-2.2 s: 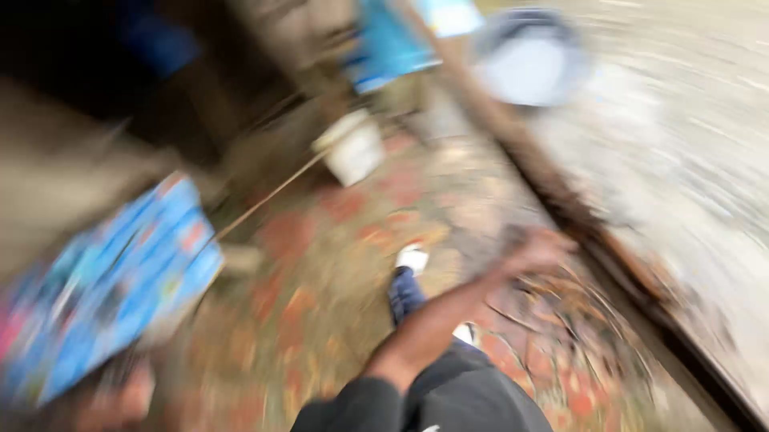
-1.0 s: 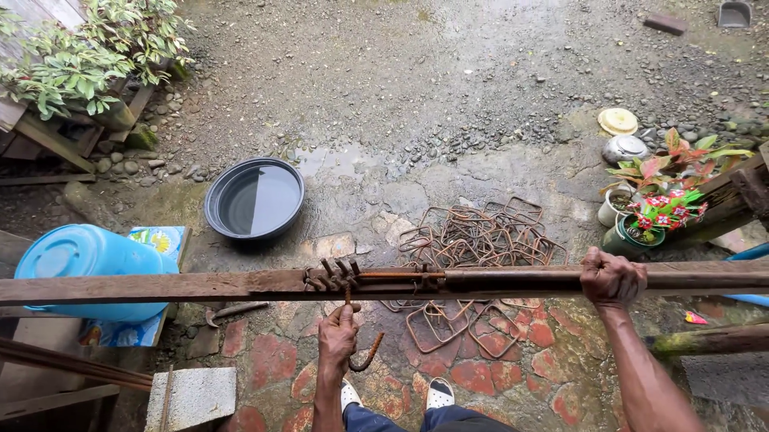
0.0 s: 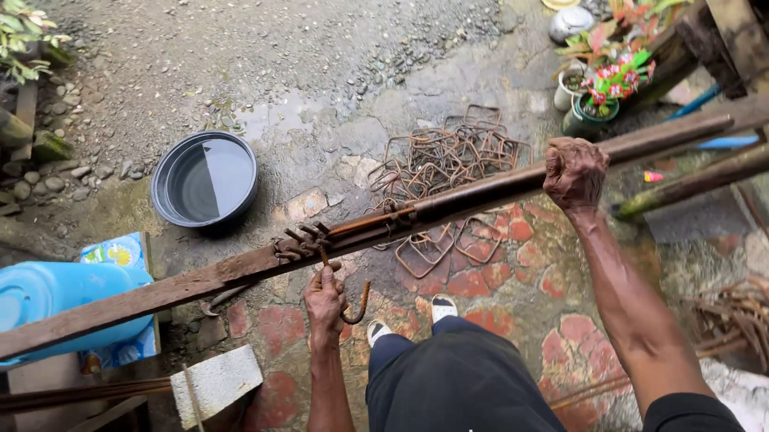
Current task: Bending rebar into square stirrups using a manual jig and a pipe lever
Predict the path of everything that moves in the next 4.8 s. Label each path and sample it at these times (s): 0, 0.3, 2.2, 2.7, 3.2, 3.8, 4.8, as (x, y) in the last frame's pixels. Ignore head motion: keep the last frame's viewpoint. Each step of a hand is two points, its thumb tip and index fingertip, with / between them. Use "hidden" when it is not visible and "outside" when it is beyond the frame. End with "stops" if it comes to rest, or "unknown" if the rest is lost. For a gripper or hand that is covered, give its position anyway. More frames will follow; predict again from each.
bent rusty rebar piece: (338, 232) (337, 229) (318, 238) (314, 230) stops
long metal pipe lever: (572, 164) (560, 159) (560, 159) (560, 159) (547, 158) (542, 158) (536, 164)
left hand: (326, 268)/(340, 267) (324, 268)/(338, 265) (349, 292)/(306, 267) (351, 291)/(304, 262) (345, 293)/(297, 264) stops
right hand: (550, 151)/(550, 147) (542, 255)/(548, 237) (522, 231)/(522, 232) (611, 152)/(616, 153) (619, 147)/(627, 130) (648, 128)/(638, 121) (619, 143)/(639, 141)

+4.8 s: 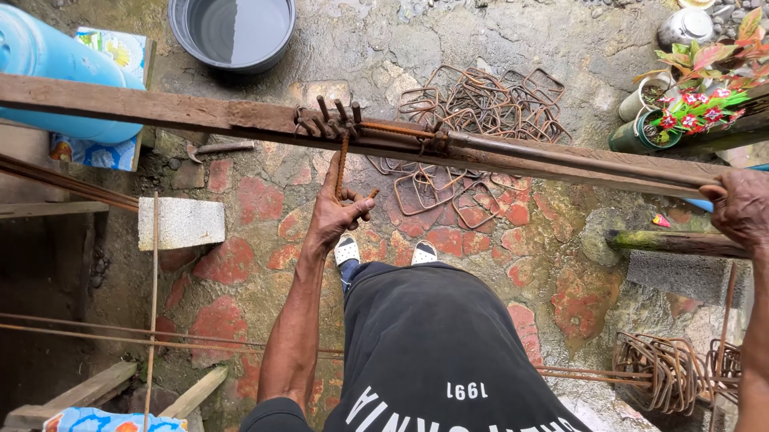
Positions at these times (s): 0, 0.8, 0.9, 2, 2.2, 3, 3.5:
long metal pipe lever: (601, 164) (587, 163) (585, 160) (586, 158) (590, 154) (649, 178) (648, 178)
left hand: (373, 203)/(338, 153) (374, 202)/(337, 157) (374, 200)/(337, 156) (341, 208)/(347, 207) stops
right hand: (699, 181)/(718, 188) (680, 188)/(696, 175) (678, 187)/(697, 178) (681, 180)/(703, 179) (682, 184)/(711, 191) (703, 189)/(708, 185) (701, 193)/(706, 185)

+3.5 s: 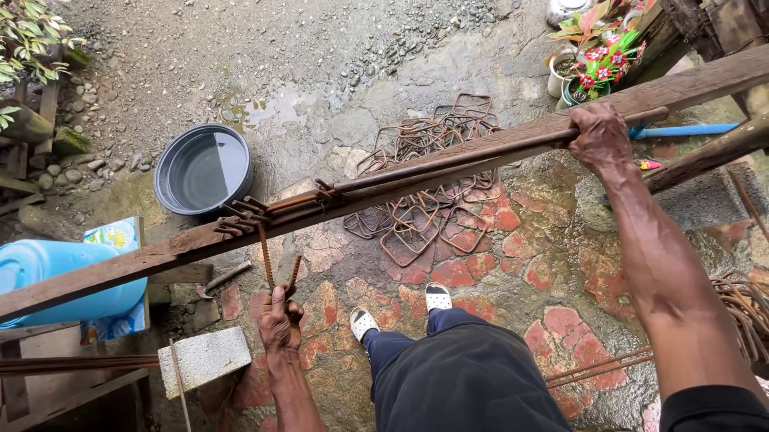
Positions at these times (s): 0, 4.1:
right hand: (576, 138)/(574, 130) (592, 108)/(572, 123)

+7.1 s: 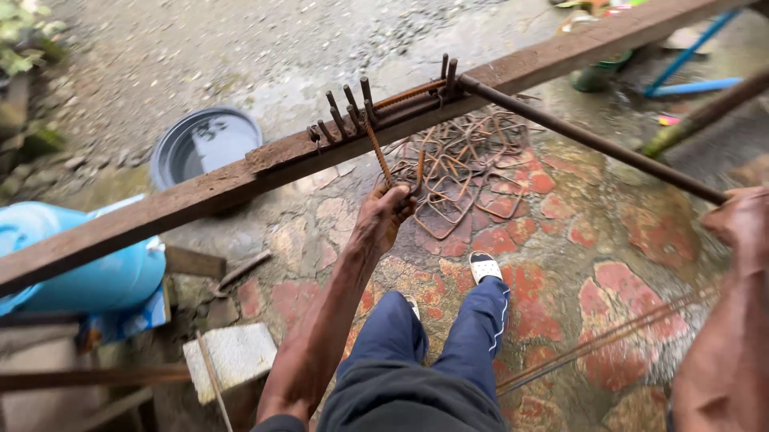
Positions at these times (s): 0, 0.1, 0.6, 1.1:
bent rusty rebar piece: (381, 104) (376, 107) (392, 109) (399, 115)
long metal pipe lever: (607, 146) (603, 163) (558, 287) (556, 285)
left hand: (408, 188)/(405, 186) (406, 189)/(403, 187) (427, 193)/(427, 189) (420, 203)/(421, 201)
right hand: (712, 228)/(709, 217) (704, 243)/(704, 232) (573, 361)/(586, 379) (577, 351)/(603, 350)

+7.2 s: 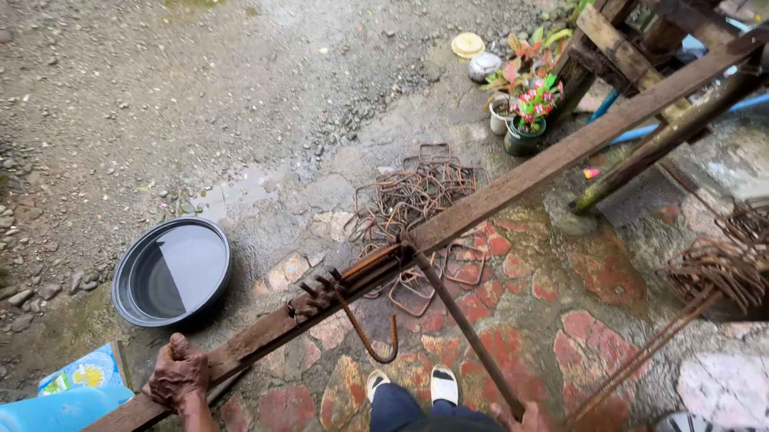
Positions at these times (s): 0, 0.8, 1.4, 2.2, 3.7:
bent rusty rebar piece: (350, 275) (350, 275) (350, 278) (348, 274) (335, 263)
long metal pipe lever: (478, 349) (505, 393) (520, 400) outside outside
left hand: (174, 334)/(181, 351) (242, 369)/(253, 365) (337, 316)/(349, 313) (346, 317)/(351, 313) (322, 304)/(327, 295)
right hand: (491, 404)/(511, 417) outside/(531, 425) outside/(545, 431) outside outside

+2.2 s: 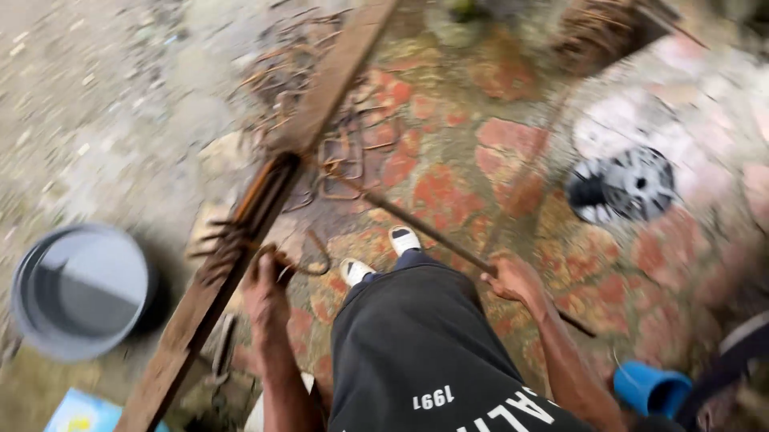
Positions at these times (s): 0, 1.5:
bent rusty rebar piece: (243, 214) (198, 224)
long metal pipe lever: (471, 258) (541, 229)
left hand: (267, 254)/(272, 246) (214, 270)/(213, 259)
right hand: (481, 277)/(490, 281) (674, 283)/(623, 249)

